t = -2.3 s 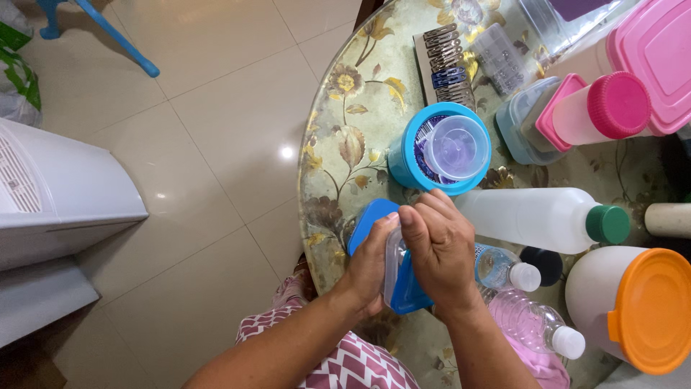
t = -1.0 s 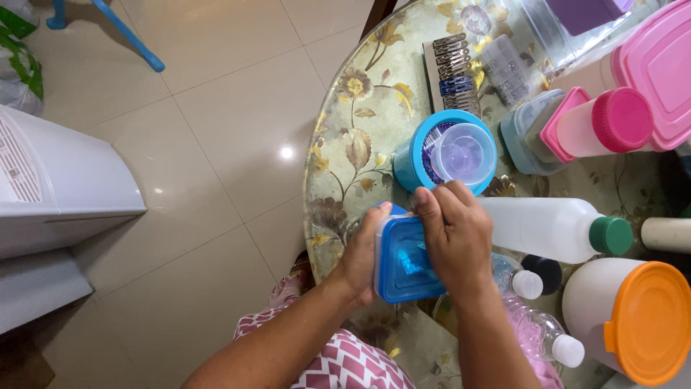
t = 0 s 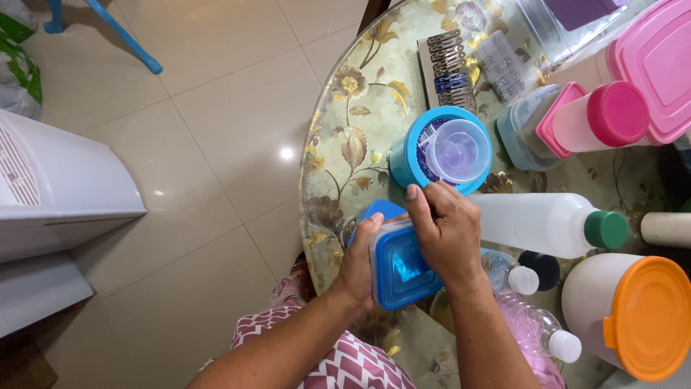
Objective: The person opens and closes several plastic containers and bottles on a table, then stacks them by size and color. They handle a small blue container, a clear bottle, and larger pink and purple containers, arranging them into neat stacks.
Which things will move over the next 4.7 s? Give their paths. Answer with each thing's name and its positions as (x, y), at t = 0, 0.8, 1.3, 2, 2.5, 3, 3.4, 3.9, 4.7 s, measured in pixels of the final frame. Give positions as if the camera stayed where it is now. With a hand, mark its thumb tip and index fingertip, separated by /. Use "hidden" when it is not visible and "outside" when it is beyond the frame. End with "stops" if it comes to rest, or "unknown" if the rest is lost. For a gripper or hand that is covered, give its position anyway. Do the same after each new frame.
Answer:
small clear square container: (399, 263) (385, 245) (385, 247) (394, 254) (396, 253) (405, 263) (407, 265) (433, 270) (411, 259)
translucent blue square lid: (411, 264) (407, 244) (408, 246) (416, 250) (420, 250) (432, 258) (434, 259) (510, 251) (430, 256)
left hand: (375, 214)/(415, 214) (364, 223)/(409, 219) (377, 259)/(413, 220) (384, 267)/(415, 211) (400, 277)/(426, 216) (402, 278)/(429, 218) (404, 287)/(430, 216) (402, 299)/(441, 219) (389, 238)/(423, 204)
right hand: (413, 186)/(425, 211) (373, 289)/(391, 200) (393, 281)/(404, 220) (421, 278)/(419, 229) (413, 293)/(415, 244) (428, 298)/(422, 257) (436, 301)/(426, 259) (556, 301)/(523, 254) (399, 305)/(415, 268)

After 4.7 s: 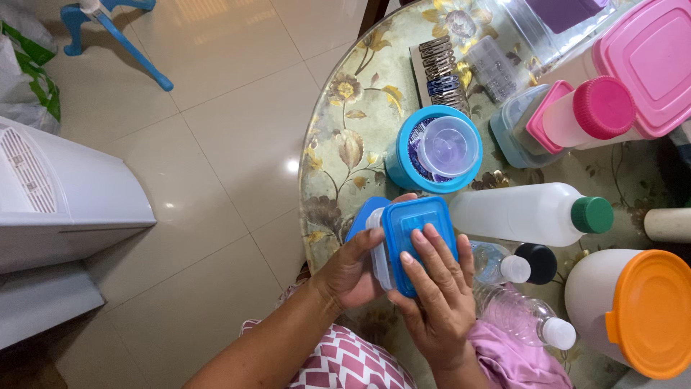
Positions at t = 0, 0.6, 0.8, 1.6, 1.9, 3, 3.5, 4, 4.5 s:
small clear square container: (402, 249) (399, 253) (399, 245) (414, 261) (417, 273) (406, 220) (369, 181) (361, 162) (359, 150)
translucent blue square lid: (420, 245) (412, 253) (409, 246) (421, 263) (423, 275) (410, 220) (371, 179) (361, 159) (359, 147)
blue square tub: (367, 230) (367, 230) (367, 230) (367, 230) (367, 230) (367, 230) (367, 230) (370, 217) (365, 184)
solid blue square lid: (368, 219) (368, 219) (368, 219) (368, 219) (368, 219) (368, 219) (368, 219) (380, 215) (388, 182)
left hand: (378, 227)/(414, 197) (393, 259)/(409, 203) (390, 253)/(401, 205) (399, 244)/(393, 207) (427, 363)/(421, 294) (344, 224)/(369, 190) (350, 155)/(351, 146) (347, 148)/(343, 143) (370, 168)/(391, 169)
right hand: (391, 294)/(406, 257) (383, 297)/(395, 265) (384, 285)/(389, 258) (454, 267)/(458, 232) (460, 282)/(454, 256) (436, 237)/(444, 221) (386, 207)/(411, 195) (338, 228)/(408, 211) (361, 214)/(421, 193)

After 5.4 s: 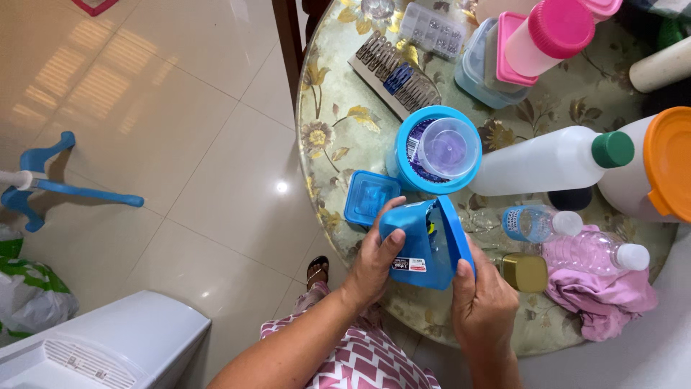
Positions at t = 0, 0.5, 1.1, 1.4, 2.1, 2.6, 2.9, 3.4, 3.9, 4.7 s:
blue square tub: (417, 244) (417, 251) (395, 247) (397, 243) (396, 249) (415, 252) (412, 248) (427, 255) (426, 274) (432, 260)
solid blue square lid: (457, 238) (476, 242) (467, 243) (431, 240) (426, 250) (445, 255) (432, 251) (439, 259) (432, 277) (442, 263)
left hand: (397, 232)/(404, 201) (387, 228)/(407, 208) (350, 215)/(394, 199) (367, 222)/(396, 198) (378, 223)/(406, 205) (424, 248)/(416, 231) (426, 248)/(409, 234) (433, 246)/(409, 228) (442, 240)/(429, 244) (442, 235)/(428, 222)
right hand: (460, 258)/(465, 235) (497, 257)/(496, 254) (514, 244)/(498, 243) (414, 259)/(440, 241) (398, 268)/(421, 228) (416, 268)/(442, 229) (425, 270)/(438, 238) (447, 243)/(457, 222) (451, 237)/(452, 243) (459, 220)/(457, 214)

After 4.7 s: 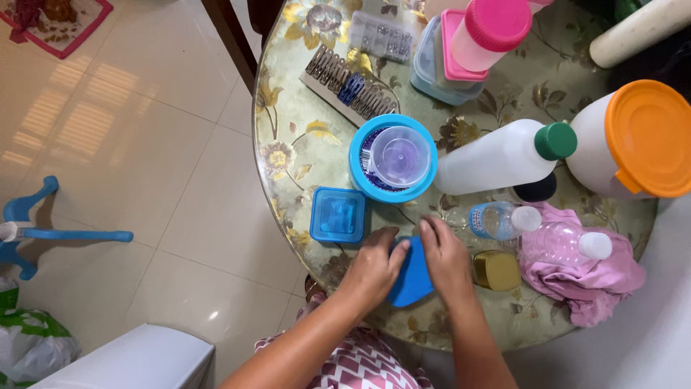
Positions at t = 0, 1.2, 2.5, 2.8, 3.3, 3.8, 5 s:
small clear square container: (338, 216) (391, 249) (425, 254) stops
translucent blue square lid: (337, 215) (393, 250) (427, 254) stops
blue square tub: (404, 268) hidden hidden (395, 256) stops
solid blue square lid: (411, 271) hidden hidden (403, 257) stops
round turquoise container: (393, 159) (393, 159) (408, 183) (359, 182) (322, 149) (367, 128) outside
small clear round cup: (398, 157) (398, 157) (409, 177) (491, 153) (474, 179) (387, 165) (391, 153)
left hand: (407, 244)/(395, 230) (361, 243)/(357, 226) (364, 190)/(352, 160) (299, 177)/(309, 172) (283, 173)/(273, 157) (349, 159)/(351, 145) (481, 87)/(498, 14)
right hand: (425, 225)/(426, 217) (404, 293)/(420, 261) (405, 224)/(422, 168) (505, 187)/(502, 132) (476, 196)/(481, 160) (374, 190)/(398, 156) (428, 210)/(451, 192)

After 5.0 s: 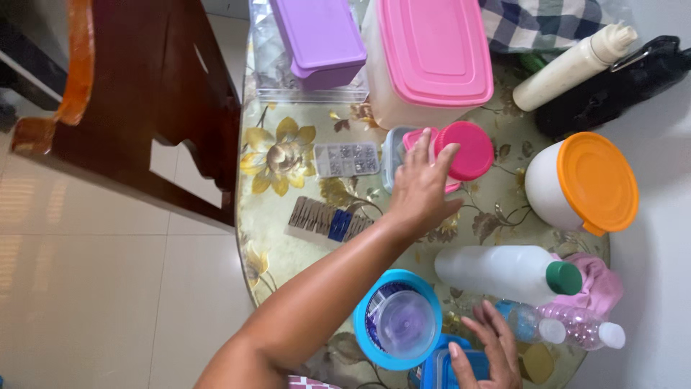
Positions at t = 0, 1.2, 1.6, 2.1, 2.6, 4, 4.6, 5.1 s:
translucent round jar: (445, 159) (406, 358) (414, 297) (391, 296) (382, 269) (421, 239) stops
round dark pink lid: (465, 150) (435, 328) (455, 303) (428, 320) (488, 314) (435, 236) (435, 244) (435, 244)
small clear rectangular container: (419, 162) (419, 162) (419, 162) (419, 162) (419, 162) (419, 162) (412, 186) (355, 252)
small pink rectangular lid: (430, 160) (430, 160) (430, 160) (430, 160) (430, 160) (430, 160) (427, 183) (375, 245)
left hand: (458, 206)/(454, 144) (407, 362)/(430, 255) (426, 334)/(414, 237) (374, 249)/(395, 239) (350, 214)/(394, 223) (383, 243)/(375, 213) (382, 235)/(372, 207) (327, 222)/(371, 212)
right hand: (455, 344)/(468, 319) (448, 363)/(446, 293) (447, 332)/(467, 266) (406, 354)/(433, 309) (446, 350)/(509, 281) (422, 256)/(444, 206) (421, 209)/(442, 171) (359, 303)/(384, 238)

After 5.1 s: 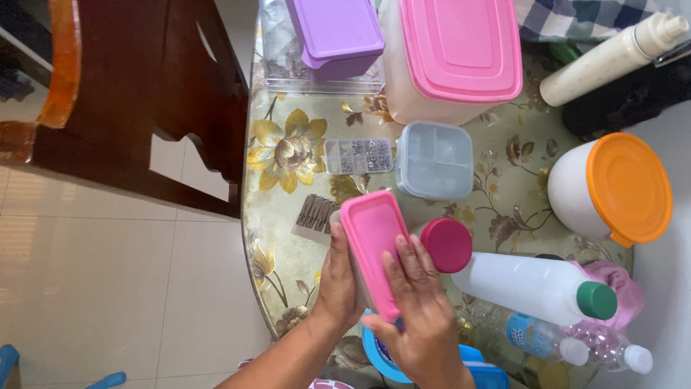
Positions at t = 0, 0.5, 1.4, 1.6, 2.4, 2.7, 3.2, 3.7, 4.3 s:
small clear rectangular container: (358, 259) (371, 261) (350, 280) (350, 285) (438, 192) (428, 169) (430, 156) stops
small pink rectangular lid: (380, 254) (440, 250) (372, 283) (372, 286) (451, 191) (442, 168) (441, 155) stops
purple rectangular lid: (337, 26) (337, 26) (337, 26) (337, 26) (337, 26) (337, 26) (337, 26) (332, 20) outside
left hand: (330, 226)/(377, 215) (321, 229)/(380, 222) (364, 278)/(357, 232) (364, 287)/(356, 239) (345, 247)/(350, 223) (311, 190)/(322, 178) (286, 92)/(299, 89) (279, 72)/(301, 72) (321, 76)/(306, 72)
right hand: (360, 316)/(390, 248) (504, 313)/(458, 264) (348, 349)/(377, 283) (363, 344)/(381, 286) (478, 217)/(459, 206) (464, 185)/(458, 179) (361, 112)/(373, 81) (308, 109)/(314, 59) (327, 29)/(336, 30)

